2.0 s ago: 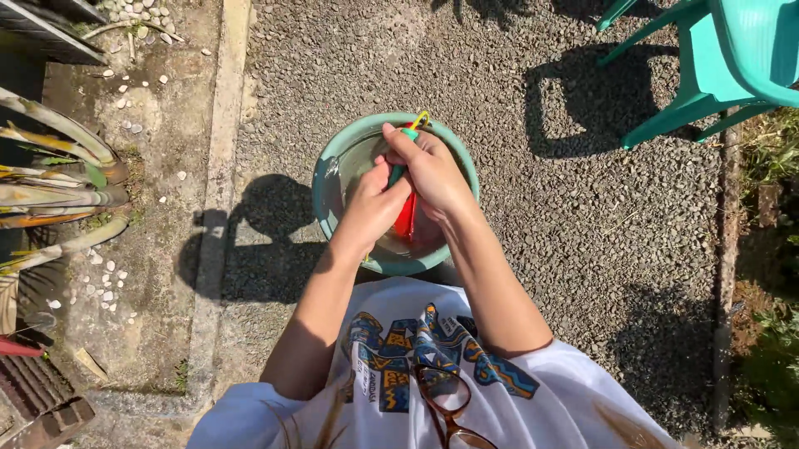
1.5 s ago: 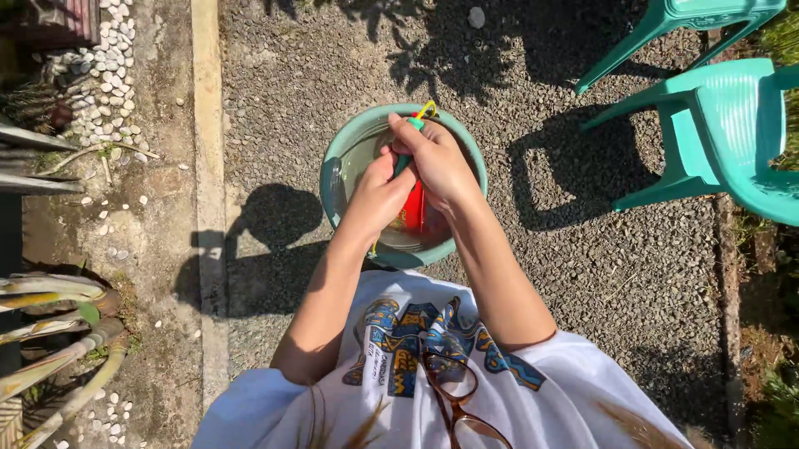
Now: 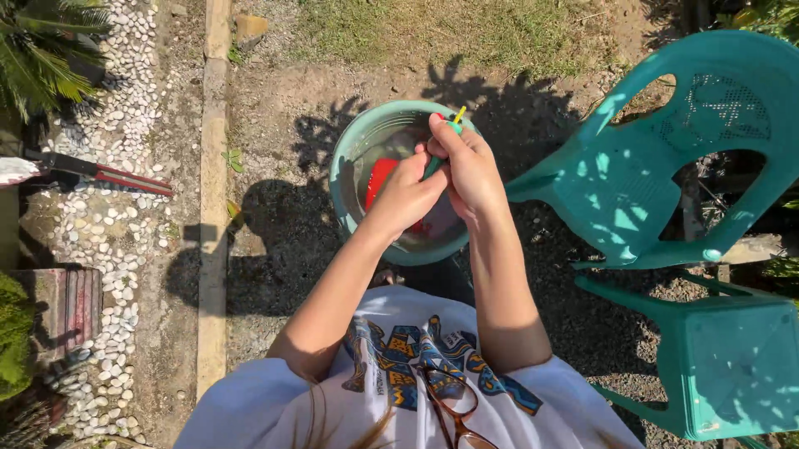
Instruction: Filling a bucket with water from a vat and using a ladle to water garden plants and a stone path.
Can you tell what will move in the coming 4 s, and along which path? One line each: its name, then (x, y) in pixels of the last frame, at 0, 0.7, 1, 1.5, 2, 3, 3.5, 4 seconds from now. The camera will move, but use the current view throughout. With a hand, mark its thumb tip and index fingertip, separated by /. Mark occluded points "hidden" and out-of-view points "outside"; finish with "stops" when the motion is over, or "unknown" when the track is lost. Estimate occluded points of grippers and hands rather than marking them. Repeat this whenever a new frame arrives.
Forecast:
teal plastic bucket: (407, 182) outside outside outside outside outside outside outside
left hand: (447, 171)/(453, 160) outside outside outside outside outside outside outside
right hand: (438, 117)/(439, 140) outside outside outside outside outside outside outside

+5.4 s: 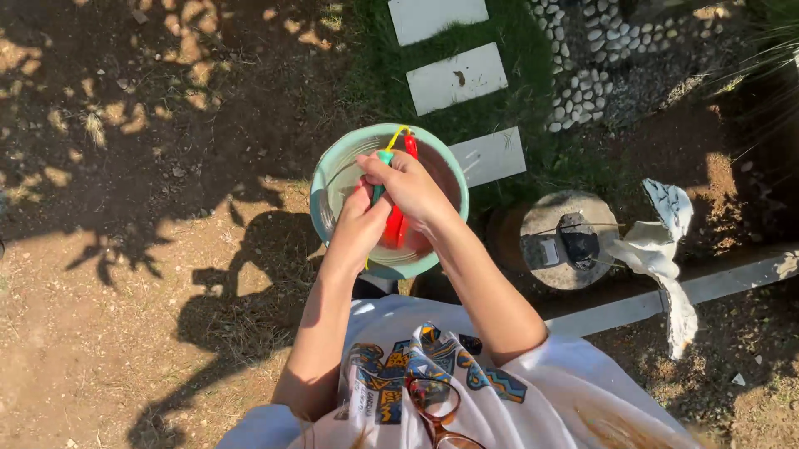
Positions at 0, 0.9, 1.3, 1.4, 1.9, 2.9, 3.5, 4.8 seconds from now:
teal plastic bucket: (388, 201) outside outside outside outside (314, 1) (315, 7) (316, 17)
red plastic ladle: (395, 224) (395, 224) (395, 224) (395, 224) (395, 224) (395, 224) (395, 224) (327, 31)
left hand: (391, 184)/(393, 167) outside outside outside outside/(323, 3) (320, 14)/(324, 16) outside/(292, 6) (278, 25)/(265, 32)
right hand: (359, 156)/(359, 166) outside outside outside outside outside outside (337, 44)/(348, 50)

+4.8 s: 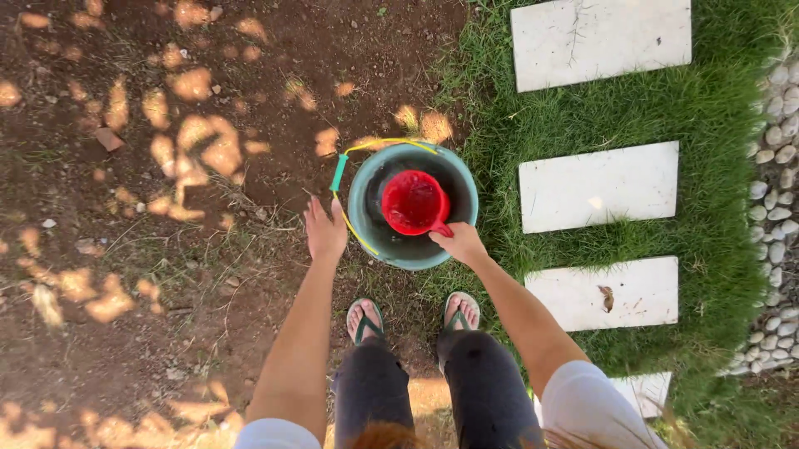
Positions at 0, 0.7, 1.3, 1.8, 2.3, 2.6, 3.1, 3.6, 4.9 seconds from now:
red plastic ladle: (415, 203) (449, 240) (505, 223) (588, 254) (780, 144) outside outside outside outside
left hand: (337, 202)/(312, 197) (360, 280)/(351, 274) (318, 335)/(303, 305) (463, 333)/(439, 285) (636, 204)/(569, 159) outside unknown
right hand: (430, 236)/(444, 239) (471, 345)/(485, 369) outside outside unknown

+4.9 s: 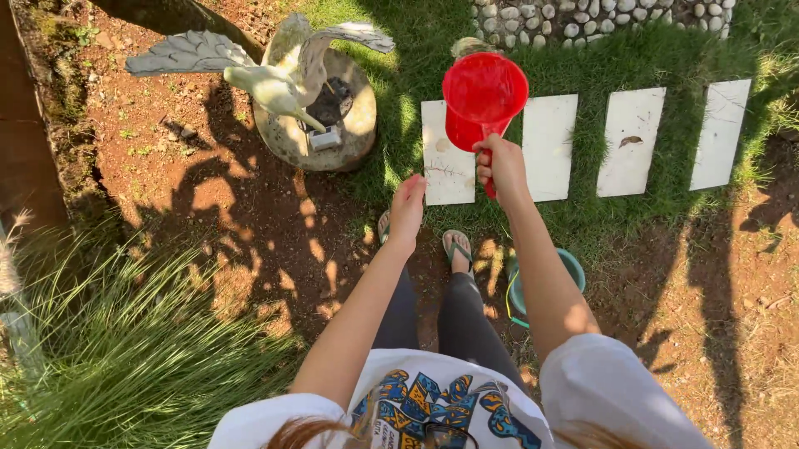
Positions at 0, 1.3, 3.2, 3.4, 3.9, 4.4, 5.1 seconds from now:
red plastic ladle: (483, 96) outside hidden (443, 45) (485, 34) (522, 58) (562, 314)
left hand: (420, 180)/(419, 175) (400, 200)/(403, 197) (418, 180)/(419, 175) (423, 141)/(421, 138) (442, 77)/(443, 77) (461, 109)/(461, 107) (486, 249)/(480, 244)
right hand: (488, 140)/(479, 149) outside unknown

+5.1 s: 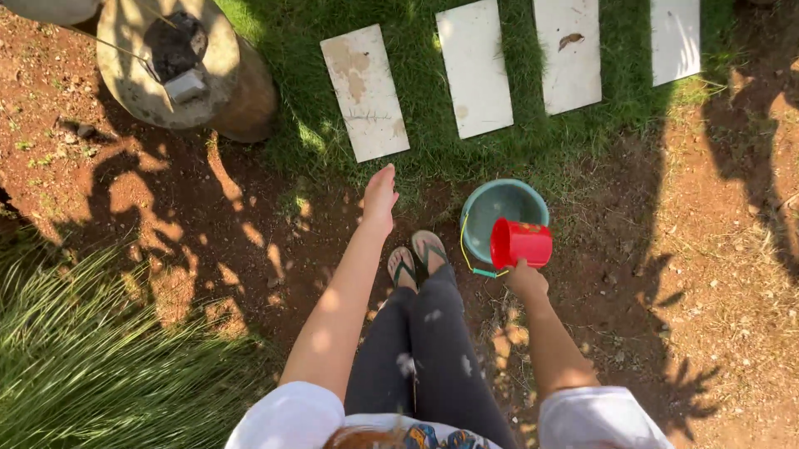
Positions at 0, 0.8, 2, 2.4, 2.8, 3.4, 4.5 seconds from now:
red plastic ladle: (519, 243) (492, 223) (513, 234) (556, 235) (572, 212) (559, 197) (482, 140)
left hand: (389, 169)/(389, 170) (397, 171)/(396, 169) (479, 239)/(478, 237) (487, 228)/(487, 227) (475, 206)/(478, 204) (448, 175)/(463, 179) (416, 180)/(421, 175)
right hand: (508, 268)/(520, 266) (468, 237)/(470, 250) (501, 269)/(489, 273) (536, 279)/(522, 282) (565, 267)/(548, 270) (591, 239)/(575, 249) (503, 239)/(482, 249)

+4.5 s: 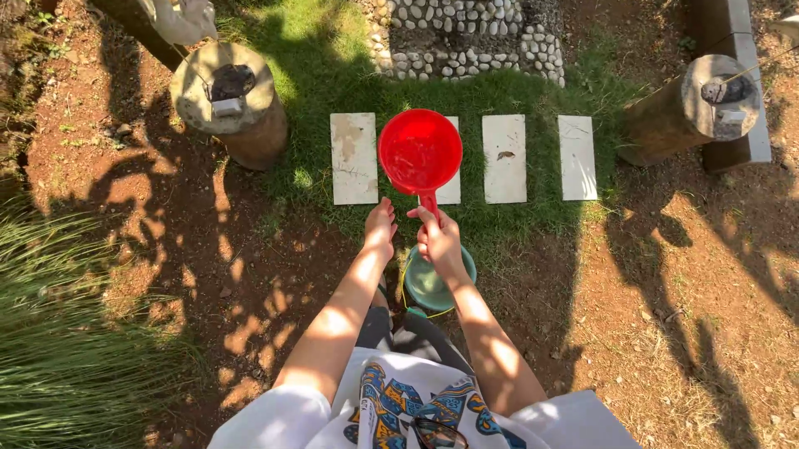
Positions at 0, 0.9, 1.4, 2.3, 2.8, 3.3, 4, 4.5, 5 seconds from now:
red plastic ladle: (419, 152) (425, 166) (397, 34) (514, 186) (523, 263) (482, 251) (449, 85) (463, 164) (464, 202)
left hand: (384, 200)/(389, 203) (386, 200)/(390, 202) (359, 179)/(362, 184) (385, 259)/(388, 257) (389, 283)/(390, 280) (376, 283)/(377, 281) (353, 252)/(357, 250) (366, 254)/(370, 253) (368, 265)/(371, 263)
right hand: (424, 211)/(412, 220) (434, 223)/(422, 230) (400, 61)/(391, 73) (525, 216)/(508, 221) (532, 288)/(517, 293) (494, 276)/(478, 277) (441, 95)/(442, 101) (476, 186)/(463, 189) (457, 222)/(458, 222)

